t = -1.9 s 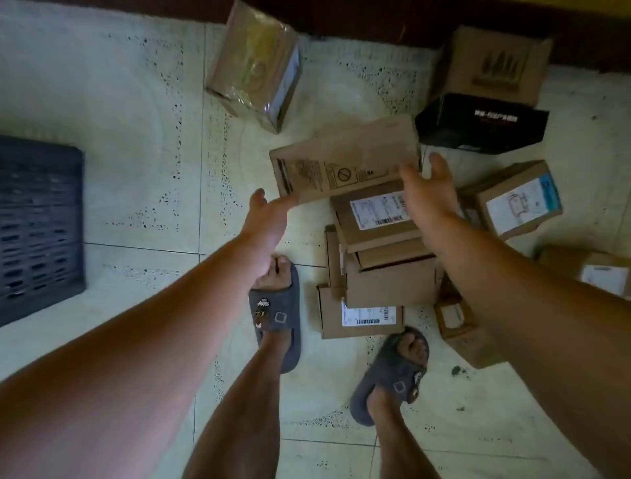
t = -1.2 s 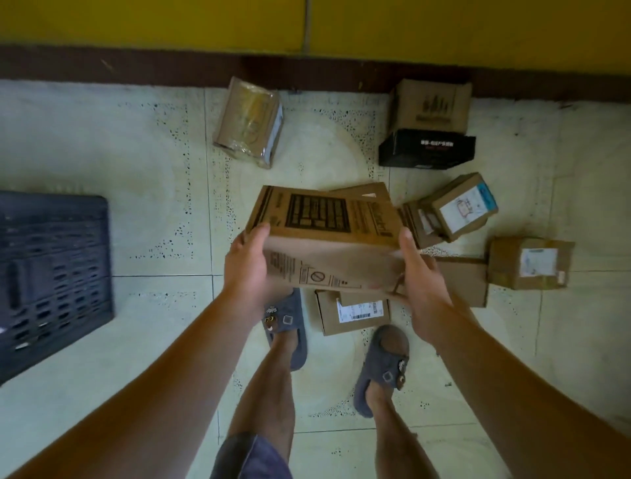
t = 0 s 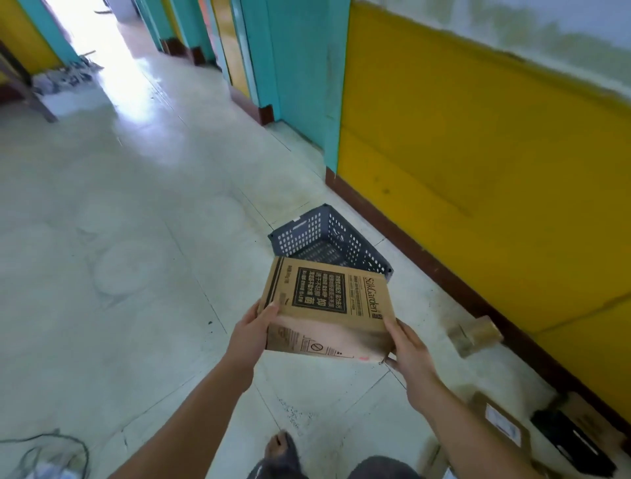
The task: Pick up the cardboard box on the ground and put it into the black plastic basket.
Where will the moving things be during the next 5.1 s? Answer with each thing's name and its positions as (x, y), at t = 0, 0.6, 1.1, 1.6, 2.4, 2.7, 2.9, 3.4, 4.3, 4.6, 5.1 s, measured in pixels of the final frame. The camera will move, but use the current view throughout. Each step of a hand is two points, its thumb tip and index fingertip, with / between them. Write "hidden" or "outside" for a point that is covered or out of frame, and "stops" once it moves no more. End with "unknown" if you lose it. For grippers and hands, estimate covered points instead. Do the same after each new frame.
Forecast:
brown SukGarden cardboard box: (327, 307) (301, 217) (315, 208) (317, 247) (330, 256) stops
left hand: (277, 302)/(284, 295) (264, 187)/(271, 189) (289, 179)/(291, 185) (294, 231)/(297, 232) (311, 245)/(312, 244) (311, 242)/(313, 245) (321, 228)/(323, 233) (346, 185)/(350, 191) (496, 398)/(499, 410) (579, 437)/(584, 447) (622, 444)/(623, 451)
right hand: (387, 317)/(386, 317) (334, 214)/(334, 219) (333, 206)/(334, 213) (327, 252)/(326, 251) (335, 269)/(335, 269) (329, 265)/(332, 267) (335, 253)/(334, 250) (353, 229)/(353, 226) outside outside outside

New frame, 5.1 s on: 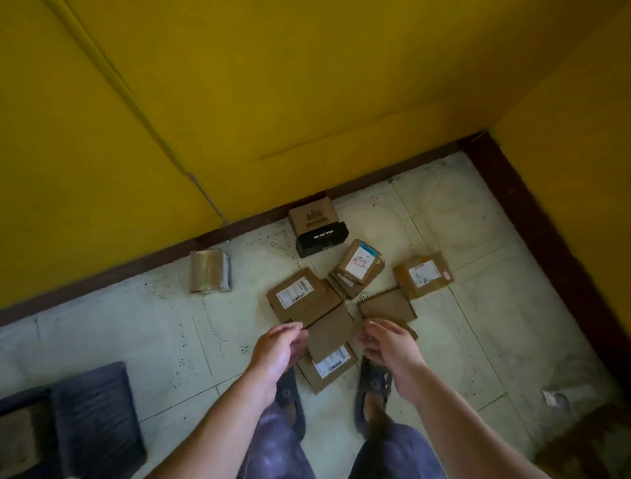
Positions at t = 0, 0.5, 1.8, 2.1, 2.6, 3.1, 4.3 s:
black box with white label: (321, 239) (321, 239) (335, 267) (347, 305) (297, 475) outside outside
left hand: (296, 328)/(304, 323) (311, 274)/(310, 272) (299, 260)/(293, 265) (297, 314)/(296, 312) outside unknown
right hand: (369, 324)/(362, 321) (347, 261)/(345, 257) (376, 258)/(372, 263) (405, 310)/(405, 312) outside outside outside

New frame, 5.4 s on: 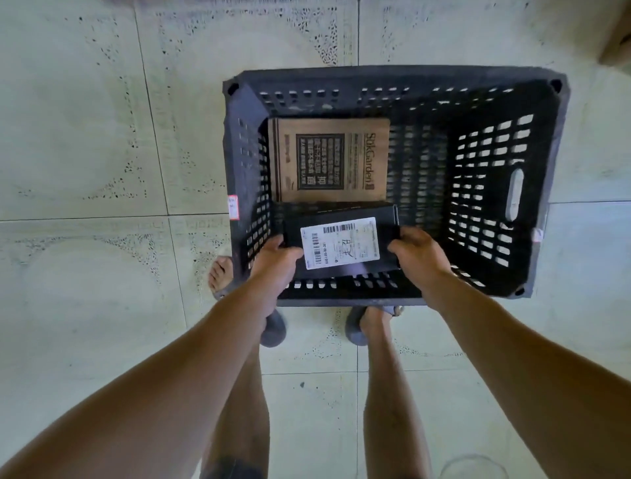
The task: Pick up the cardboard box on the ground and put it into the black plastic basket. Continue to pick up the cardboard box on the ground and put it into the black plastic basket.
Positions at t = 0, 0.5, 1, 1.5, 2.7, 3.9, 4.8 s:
black box with white label: (341, 241) (317, 229) stops
small box wrapped in clear tape: (619, 40) (619, 40) (619, 40) (619, 40) (619, 40) (619, 40) outside
left hand: (307, 250)/(302, 238) (293, 234)/(294, 227) (301, 228)/(305, 228) (482, 314)/(534, 316) unknown
right hand: (389, 245)/(380, 240) (352, 231)/(348, 226) (368, 228)/(362, 235) outside unknown

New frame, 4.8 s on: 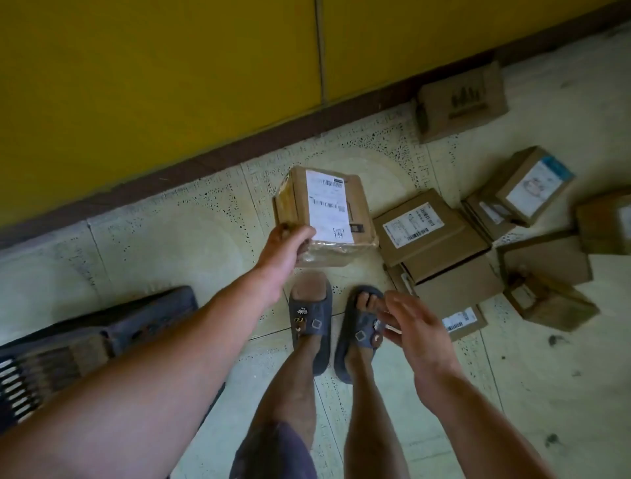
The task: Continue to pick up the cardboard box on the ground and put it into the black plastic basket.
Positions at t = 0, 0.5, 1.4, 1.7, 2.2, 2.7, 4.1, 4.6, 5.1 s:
small box wrapped in clear tape: (325, 215) (260, 437) outside outside (97, 402) (139, 341) hidden (110, 372) (110, 372)
left hand: (314, 230)/(310, 233) outside outside outside (48, 446)/(60, 428) (118, 381)/(128, 373) unknown
right hand: (389, 302)/(379, 298) outside/(349, 475) outside outside (96, 444)/(113, 424) (139, 369)/(144, 363) unknown

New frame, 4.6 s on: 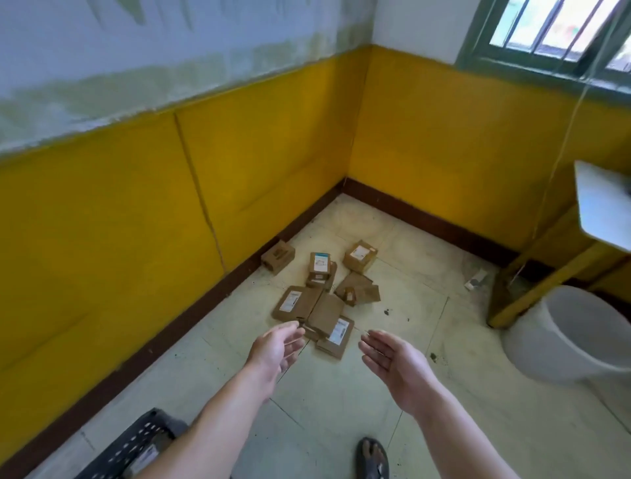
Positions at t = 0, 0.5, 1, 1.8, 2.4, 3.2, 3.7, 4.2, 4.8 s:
cardboard box with yellow tape: (360, 256) (360, 256) (360, 256) (360, 256) (359, 254) (385, 194) (400, 176) (409, 250) (309, 434)
left hand: (292, 327)/(301, 324) (358, 279)/(363, 278) (354, 205)/(358, 207) (375, 219)/(374, 222) (363, 257)/(358, 258) (386, 200)/(376, 201) (415, 183)/(405, 183) (454, 268)/(444, 268) outside
right hand: (374, 334)/(364, 333) (405, 270)/(398, 272) (397, 205)/(392, 210) (397, 214)/(396, 214) (372, 250)/(372, 250) (402, 189)/(400, 187) (415, 166)/(415, 165) (407, 220)/(409, 220) (316, 365)/(310, 370)

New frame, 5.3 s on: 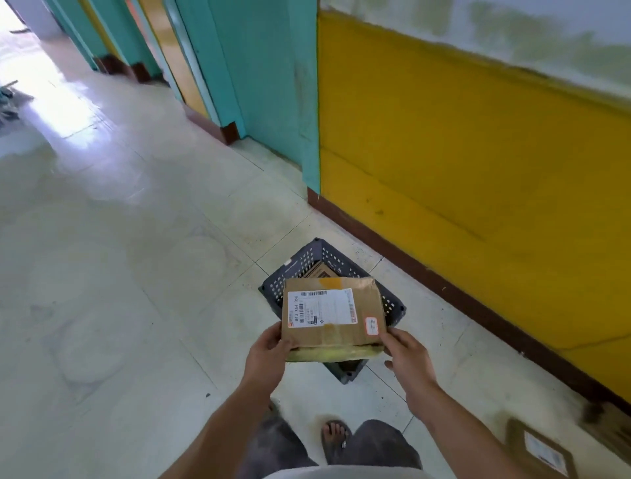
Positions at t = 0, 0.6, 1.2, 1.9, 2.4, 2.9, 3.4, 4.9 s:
cardboard box with yellow tape: (333, 317) (311, 270) (335, 308) (337, 335) (336, 334) (342, 335) (351, 305) hidden
left hand: (287, 340)/(291, 322) (281, 264)/(290, 260) (312, 301)/(318, 300) (315, 328)/(317, 326) (323, 327)/(324, 326) (329, 326)/(332, 325) (362, 293)/(367, 295) outside
right hand: (380, 326)/(380, 327) (332, 298)/(330, 298) (352, 326)/(345, 324) (340, 352)/(338, 358) (340, 345)/(341, 346) (342, 342)/(344, 343) (367, 319)/(363, 316) outside

